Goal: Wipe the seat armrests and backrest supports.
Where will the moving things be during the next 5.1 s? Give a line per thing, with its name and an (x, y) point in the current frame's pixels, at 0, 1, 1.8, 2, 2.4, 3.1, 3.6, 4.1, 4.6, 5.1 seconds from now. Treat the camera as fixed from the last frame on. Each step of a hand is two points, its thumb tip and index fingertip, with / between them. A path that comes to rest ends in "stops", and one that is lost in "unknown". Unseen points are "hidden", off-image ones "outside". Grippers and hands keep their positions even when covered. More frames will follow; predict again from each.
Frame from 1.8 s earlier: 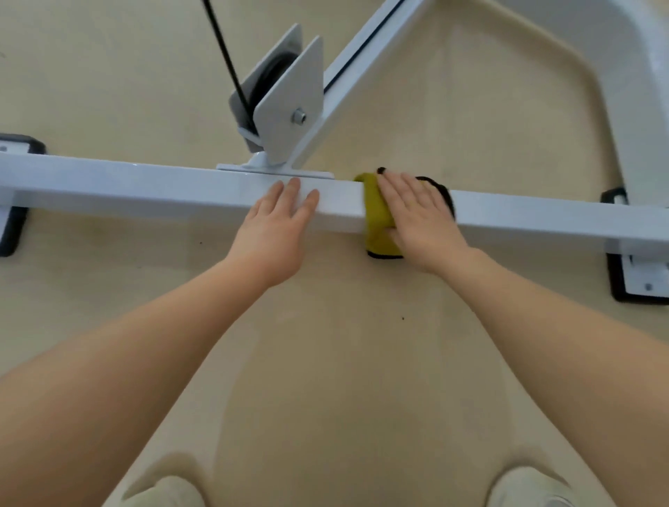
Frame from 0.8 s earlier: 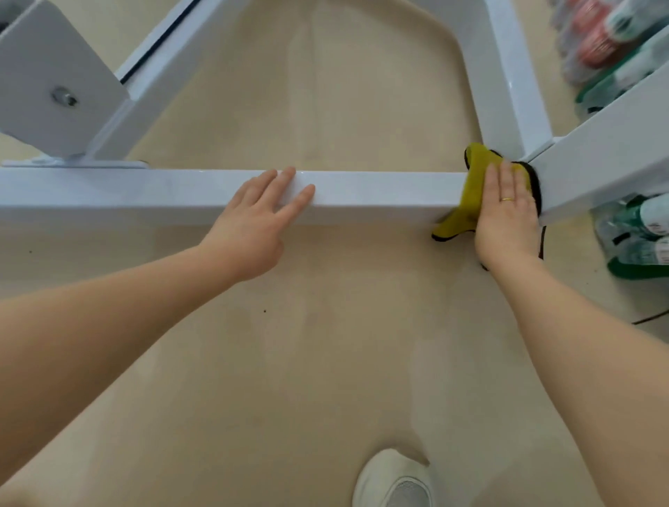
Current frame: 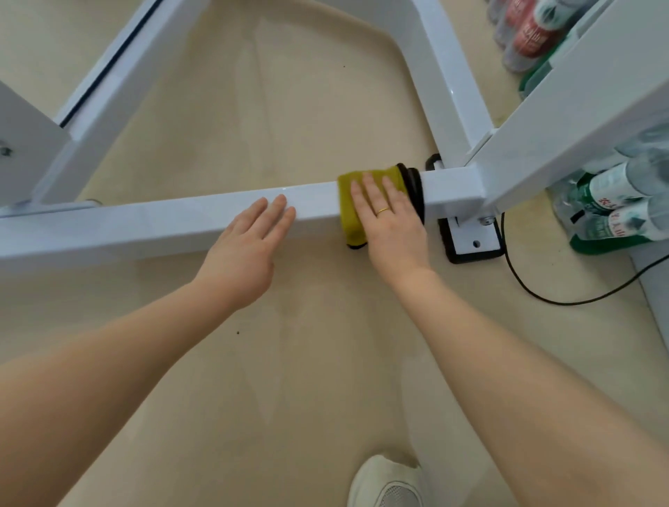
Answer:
yellow and gray rag with black trim: (376, 201) (668, 156) hidden hidden hidden hidden hidden hidden hidden hidden
left hand: (261, 249)/(288, 197) (580, 131)/outside unknown
right hand: (380, 221)/(361, 197) outside unknown

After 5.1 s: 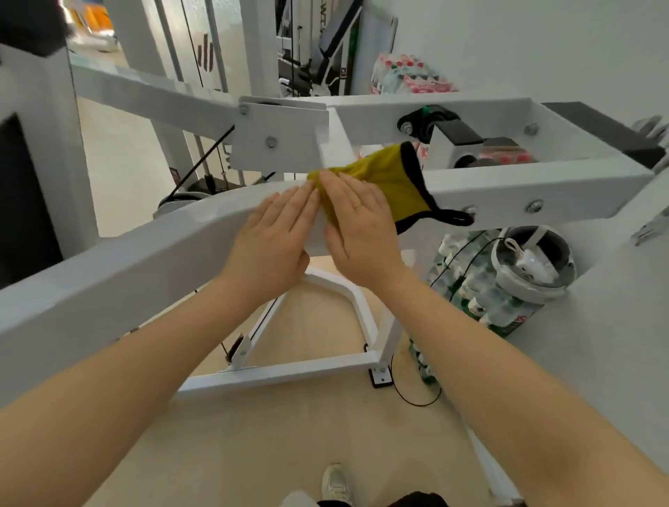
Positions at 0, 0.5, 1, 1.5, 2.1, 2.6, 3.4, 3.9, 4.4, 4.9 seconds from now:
yellow and gray rag with black trim: (383, 186) (252, 209) (87, 287) outside (109, 76) (70, 156) (70, 139) (70, 168) (94, 214) (87, 112)
left hand: (293, 241)/(305, 194) (48, 326)/(29, 283) outside outside (17, 170)/(24, 145) (2, 145)/outside (15, 217)/(19, 211) (6, 220)/(7, 203) (19, 227)/(17, 224) outside
right hand: (328, 216)/(322, 175) (223, 234)/(213, 200) (57, 326)/(47, 274) outside (118, 60)/(111, 75) (32, 163)/(73, 137) (33, 131)/(69, 107) (47, 160)/(68, 138) (72, 195)/(86, 200) (80, 145)/(40, 139)

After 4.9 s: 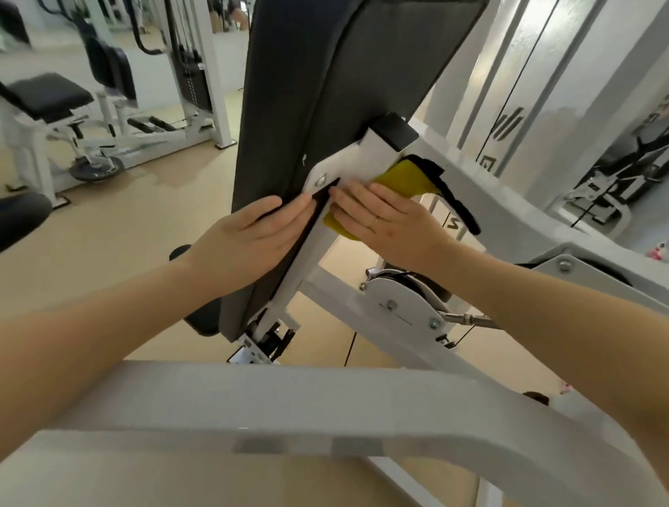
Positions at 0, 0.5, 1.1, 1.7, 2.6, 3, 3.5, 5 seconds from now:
yellow and gray rag with black trim: (389, 190) (379, 208) (346, 216) (322, 239) (340, 275) (350, 295) (399, 270) (336, 237)
left hand: (271, 219)/(297, 199) (275, 228)/(300, 207) (274, 236)/(293, 222) (267, 231)/(299, 199) (337, 292)/(341, 248) (364, 252)/(355, 261) (308, 280)/(332, 263) unknown
right hand: (363, 215)/(339, 199) (358, 213)/(344, 207) (327, 216)/(323, 216) (338, 234)/(320, 231) (336, 272)/(320, 260) (366, 250)/(354, 257) (403, 241)/(401, 244) (321, 230)/(354, 215)

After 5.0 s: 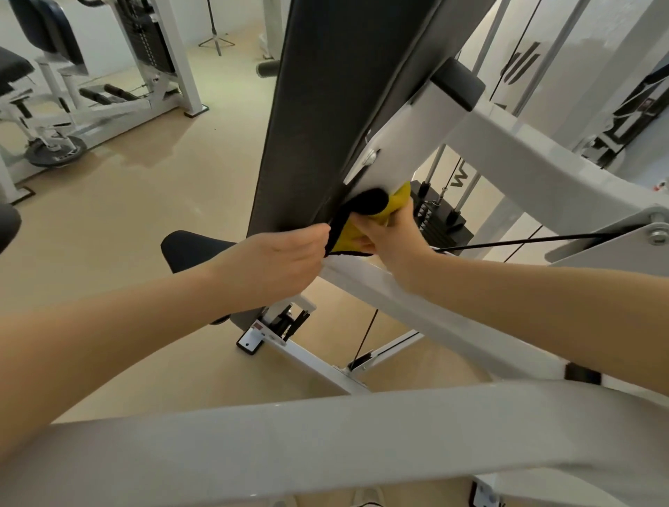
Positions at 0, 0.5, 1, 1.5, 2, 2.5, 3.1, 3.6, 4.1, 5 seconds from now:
yellow and gray rag with black trim: (366, 217) (380, 207) (396, 195) (513, 313) outside (351, 503) (298, 377) (310, 295) (312, 274) (299, 292)

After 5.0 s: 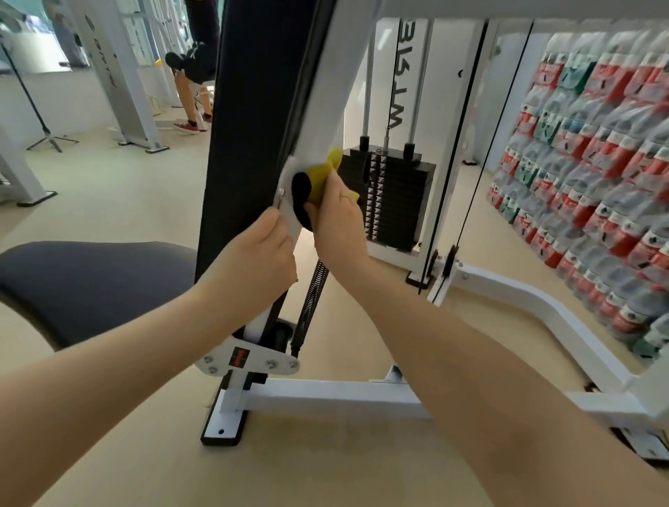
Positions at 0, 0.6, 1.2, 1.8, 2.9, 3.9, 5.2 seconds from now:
yellow and gray rag with black trim: (317, 186) (308, 235) (289, 260) (266, 304) (225, 351) (243, 341) (234, 403)
left hand: (255, 272)/(251, 260) (228, 313)/(245, 290) (220, 357)/(233, 324) (196, 385)/(211, 339) (205, 399)/(200, 359) (210, 405)/(197, 362) outside/(152, 469)
right hand: (307, 202)/(321, 173) (293, 262)/(278, 243) (278, 278)/(268, 275) (258, 318)/(256, 318) (239, 366)/(215, 360) (242, 359)/(232, 356) (250, 415)/(225, 413)

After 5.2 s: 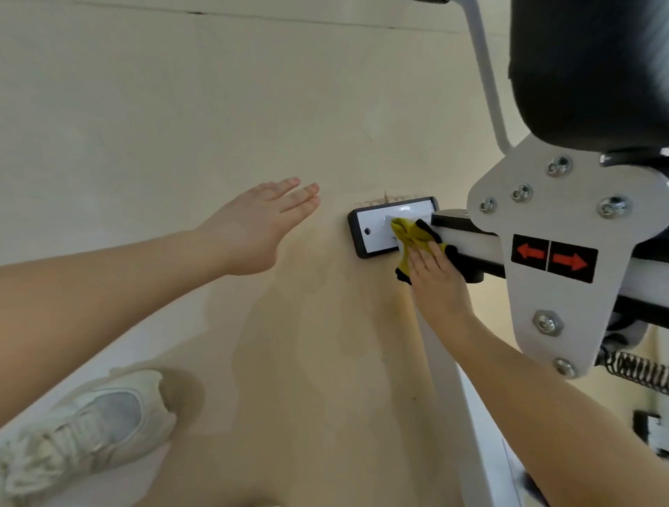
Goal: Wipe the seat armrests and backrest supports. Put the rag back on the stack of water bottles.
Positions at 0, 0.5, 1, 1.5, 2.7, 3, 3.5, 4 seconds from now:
yellow and gray rag with black trim: (416, 244) (425, 329) (304, 302) outside hidden hidden hidden hidden
left hand: (269, 227)/(322, 185) (309, 279)/(357, 240) (98, 342)/(142, 252) outside unknown
right hand: (407, 272)/(401, 236) (430, 367)/(425, 340) (325, 296)/(312, 283) outside unknown

